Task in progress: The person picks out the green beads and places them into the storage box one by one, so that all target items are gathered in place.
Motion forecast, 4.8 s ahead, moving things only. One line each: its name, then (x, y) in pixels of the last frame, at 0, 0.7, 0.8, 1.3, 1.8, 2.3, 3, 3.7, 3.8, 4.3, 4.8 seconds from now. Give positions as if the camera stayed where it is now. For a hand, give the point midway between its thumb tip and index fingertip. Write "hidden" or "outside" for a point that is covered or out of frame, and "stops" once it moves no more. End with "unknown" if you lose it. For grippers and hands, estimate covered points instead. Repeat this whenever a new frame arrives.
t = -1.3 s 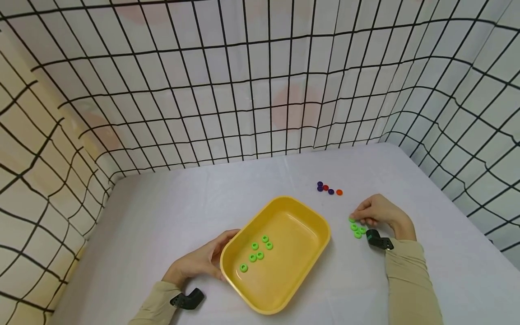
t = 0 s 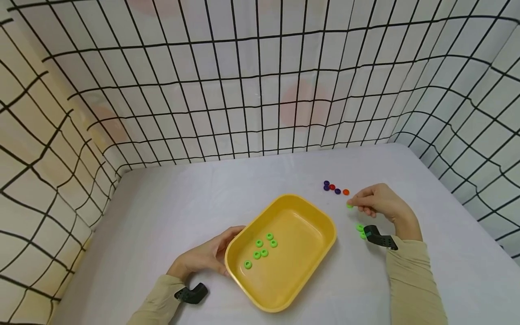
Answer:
green ring bead: (349, 206) (284, 210) (279, 216) (281, 225) stops
right hand: (353, 204) (289, 209) (285, 214) (286, 222) (286, 224) (285, 223) (316, 186) (358, 203) (360, 208) (361, 223) (361, 223)

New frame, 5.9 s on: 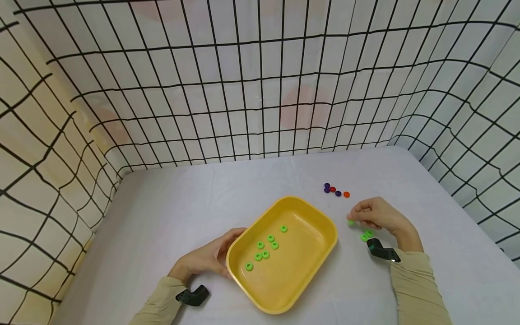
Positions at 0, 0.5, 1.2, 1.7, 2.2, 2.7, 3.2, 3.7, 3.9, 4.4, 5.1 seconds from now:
green ring bead: (351, 222) (328, 212) (261, 238) (262, 271) stops
right hand: (353, 217) (330, 209) (265, 237) (262, 270) (261, 268) (263, 256) (332, 211) (375, 220) (377, 226) (375, 231) (372, 231)

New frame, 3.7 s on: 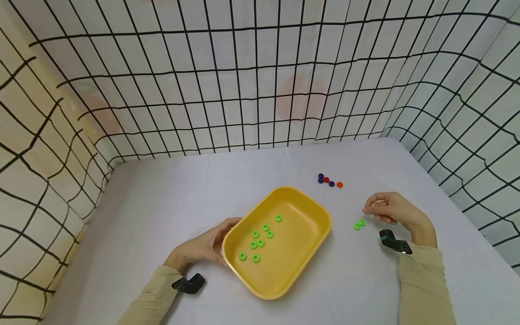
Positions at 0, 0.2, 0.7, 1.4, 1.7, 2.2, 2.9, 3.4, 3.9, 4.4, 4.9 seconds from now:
green ring bead: (362, 222) (362, 222) (362, 222) (358, 221) (356, 221) (357, 219) (354, 209) (329, 197) (257, 235) (262, 260) (261, 258)
right hand: (367, 210) (369, 216) (367, 221) (364, 221) (358, 219) (360, 220) (358, 208) (330, 197) (262, 233) (266, 256) (261, 241)

